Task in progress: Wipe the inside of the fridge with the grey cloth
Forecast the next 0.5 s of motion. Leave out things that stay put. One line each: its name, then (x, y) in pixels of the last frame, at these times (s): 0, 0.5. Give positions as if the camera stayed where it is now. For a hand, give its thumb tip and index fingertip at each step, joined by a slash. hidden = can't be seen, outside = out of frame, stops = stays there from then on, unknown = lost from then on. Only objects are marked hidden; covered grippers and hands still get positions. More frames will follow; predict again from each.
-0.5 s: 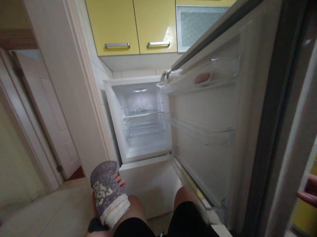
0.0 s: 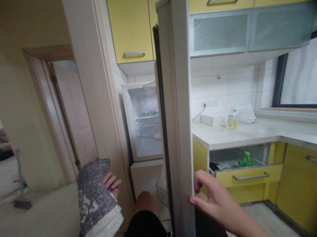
white fridge door: (174, 118) (153, 119)
right hand: (187, 195)/(197, 194) (157, 194)/(150, 175)

